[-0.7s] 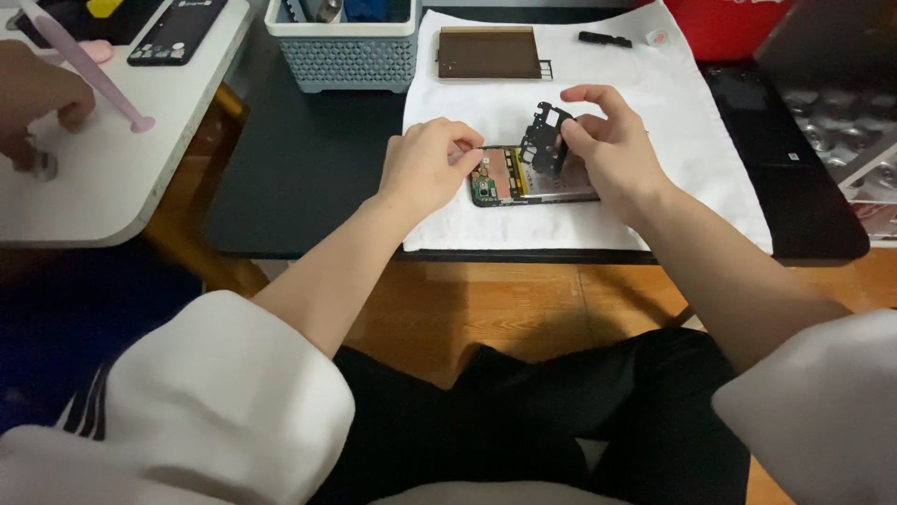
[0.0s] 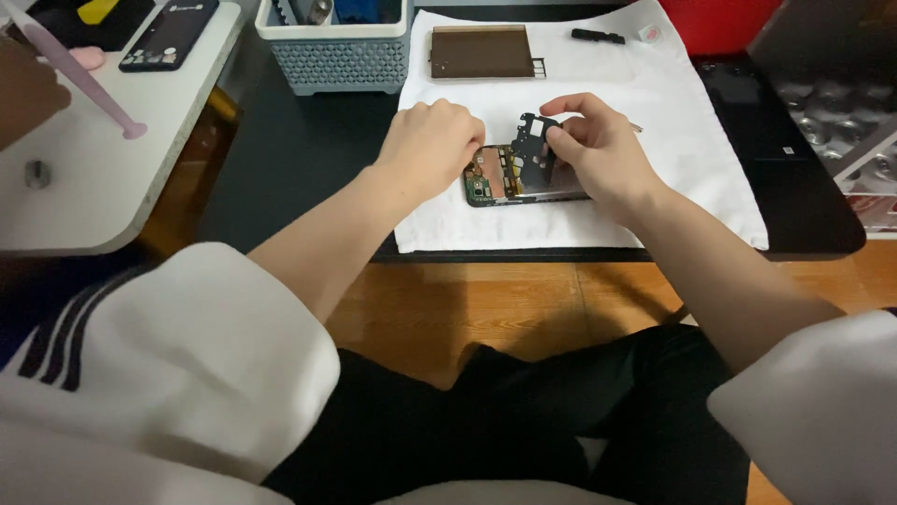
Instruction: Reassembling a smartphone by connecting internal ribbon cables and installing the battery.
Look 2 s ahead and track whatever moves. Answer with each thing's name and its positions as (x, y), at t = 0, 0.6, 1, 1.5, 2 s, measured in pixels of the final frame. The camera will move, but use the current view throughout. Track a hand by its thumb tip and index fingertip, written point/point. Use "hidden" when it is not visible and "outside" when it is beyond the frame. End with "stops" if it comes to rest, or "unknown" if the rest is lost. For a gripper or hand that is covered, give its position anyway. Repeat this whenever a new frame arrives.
black plastic phone inner cover: (534, 151) (525, 185) (517, 185) (509, 191) (510, 197)
left hand: (469, 136)/(471, 151) (452, 155)/(467, 159) (443, 157)/(462, 156) (454, 141)/(460, 141) (464, 157)/(454, 141)
right hand: (553, 129)/(544, 116) (527, 158)/(491, 148) (507, 162)/(467, 151) (518, 170)/(479, 146) (515, 176)/(486, 153)

